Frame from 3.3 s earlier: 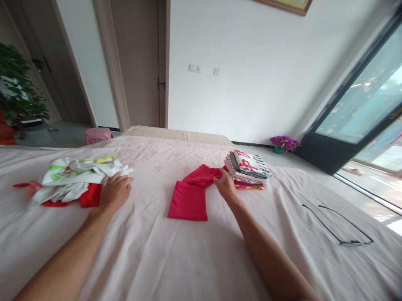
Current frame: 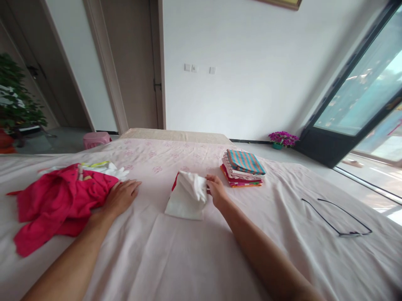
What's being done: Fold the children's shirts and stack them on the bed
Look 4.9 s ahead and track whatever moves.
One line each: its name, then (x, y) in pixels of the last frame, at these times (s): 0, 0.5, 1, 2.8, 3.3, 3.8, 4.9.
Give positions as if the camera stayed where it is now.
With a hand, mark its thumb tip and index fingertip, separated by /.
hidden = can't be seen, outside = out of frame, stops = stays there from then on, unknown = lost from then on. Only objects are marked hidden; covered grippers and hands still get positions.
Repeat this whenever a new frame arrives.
white shirt with red and black print: (188, 195) (184, 198) (186, 191) (176, 219) (124, 163) (100, 175) (84, 176)
left hand: (136, 189)/(141, 183) (134, 188)/(140, 183) (144, 188)/(152, 185) (164, 183)/(167, 183) (68, 135)/(81, 132) (115, 178)/(111, 171) (133, 199)/(135, 190)
right hand: (207, 179)/(206, 177) (196, 189)/(195, 189) (197, 192)/(196, 185) (183, 207)/(177, 203) (211, 185)/(206, 182) (208, 188)/(203, 186) (209, 194)/(204, 192)

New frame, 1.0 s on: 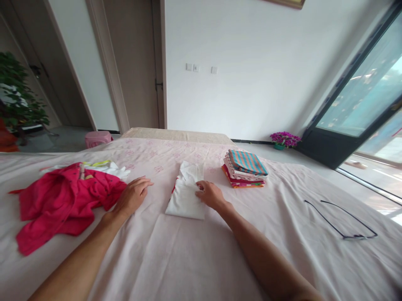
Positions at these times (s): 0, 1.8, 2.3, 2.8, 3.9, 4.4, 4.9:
white shirt with red and black print: (187, 191) (178, 219) (126, 163) (101, 174) (86, 175) stops
teal and orange striped shirt: (247, 162) (247, 162) (247, 162) (247, 162) (247, 162) (248, 162) (215, 154)
left hand: (146, 188)/(153, 185) (165, 183)/(168, 183) (70, 134)/(83, 132) (116, 178)/(113, 171) (134, 199)/(136, 190) stops
right hand: (198, 192)/(197, 186) (184, 208)/(178, 204) (213, 185)/(207, 182) (209, 189)/(204, 186) (211, 195)/(206, 192) (234, 164)/(238, 165) (233, 153)/(226, 156)

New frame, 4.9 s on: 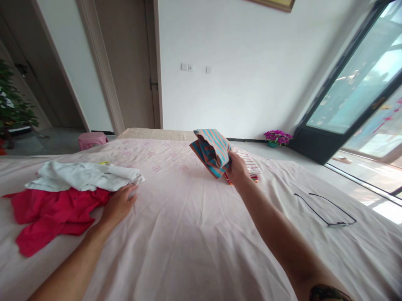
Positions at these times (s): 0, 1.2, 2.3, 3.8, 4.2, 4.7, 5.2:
teal and orange striped shirt: (212, 152) (186, 186) (178, 206) (162, 199) (165, 194) (165, 198) (127, 182)
left hand: (135, 194)/(137, 186) (135, 193)/(138, 186) (162, 204)/(166, 198) (133, 184)/(128, 176) (121, 179)/(124, 176) (149, 206)/(149, 197) unknown
right hand: (229, 151)/(222, 154) (195, 180)/(196, 175) (181, 186)/(178, 183) (188, 181)/(181, 186) (199, 175)/(193, 175) (195, 179)/(194, 179) (195, 180)/(193, 179)

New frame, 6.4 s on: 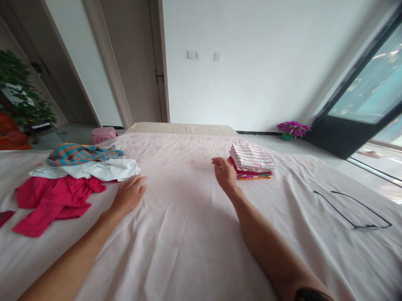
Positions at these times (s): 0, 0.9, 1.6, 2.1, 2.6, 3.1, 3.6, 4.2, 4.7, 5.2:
white shirt with red stripes: (252, 156) (249, 154) (200, 175) (183, 192) (190, 192) (196, 192) (199, 199) (201, 195) (207, 194) (156, 167)
left hand: (144, 185)/(146, 178) (143, 185)/(144, 178) (142, 185)/(144, 178) (142, 185)/(144, 178) (142, 185)/(144, 178) (142, 185)/(145, 178) (142, 185)/(144, 178) (142, 185)/(145, 178) (148, 178)/(150, 168) (143, 150)/(144, 140)
right hand: (217, 166)/(213, 161) (248, 164)/(246, 164) (210, 160)/(207, 166) (181, 200)/(180, 192) unknown

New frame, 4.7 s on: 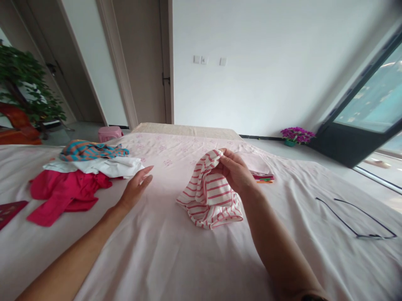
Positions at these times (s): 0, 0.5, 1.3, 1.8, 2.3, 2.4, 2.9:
white shirt with red stripes: (210, 192) (166, 166) (109, 162) stops
pale pink shirt with black print: (256, 164) (256, 164) (249, 159) (194, 184) (194, 182) (195, 181) (191, 181)
left hand: (154, 176)/(155, 167) (151, 149)/(152, 140) (146, 180)/(150, 172) (147, 184)/(151, 177) stops
right hand: (220, 156)/(218, 159) (216, 165)/(212, 163) (251, 157)/(251, 159) (212, 169)/(212, 164) (211, 166)/(211, 162) (211, 167)/(211, 161) (197, 175)/(194, 181)

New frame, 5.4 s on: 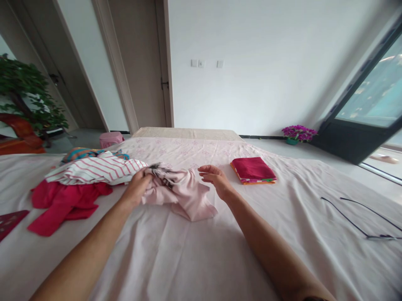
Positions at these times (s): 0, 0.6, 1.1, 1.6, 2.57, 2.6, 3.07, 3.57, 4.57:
pale pink shirt with black print: (179, 191) (135, 177) (95, 164) stops
dark red shirt with white lettering: (254, 168) (254, 168) (256, 166) (208, 161) (200, 180) (199, 181) (196, 185) (179, 198) (184, 208)
right hand: (204, 177)/(201, 171) (223, 174)/(218, 167) (244, 171)/(246, 165) (225, 162)/(222, 158) (227, 164)/(228, 156) (228, 164)/(230, 156) (194, 187)/(193, 186) (202, 182)/(200, 182) (217, 188)/(218, 193)

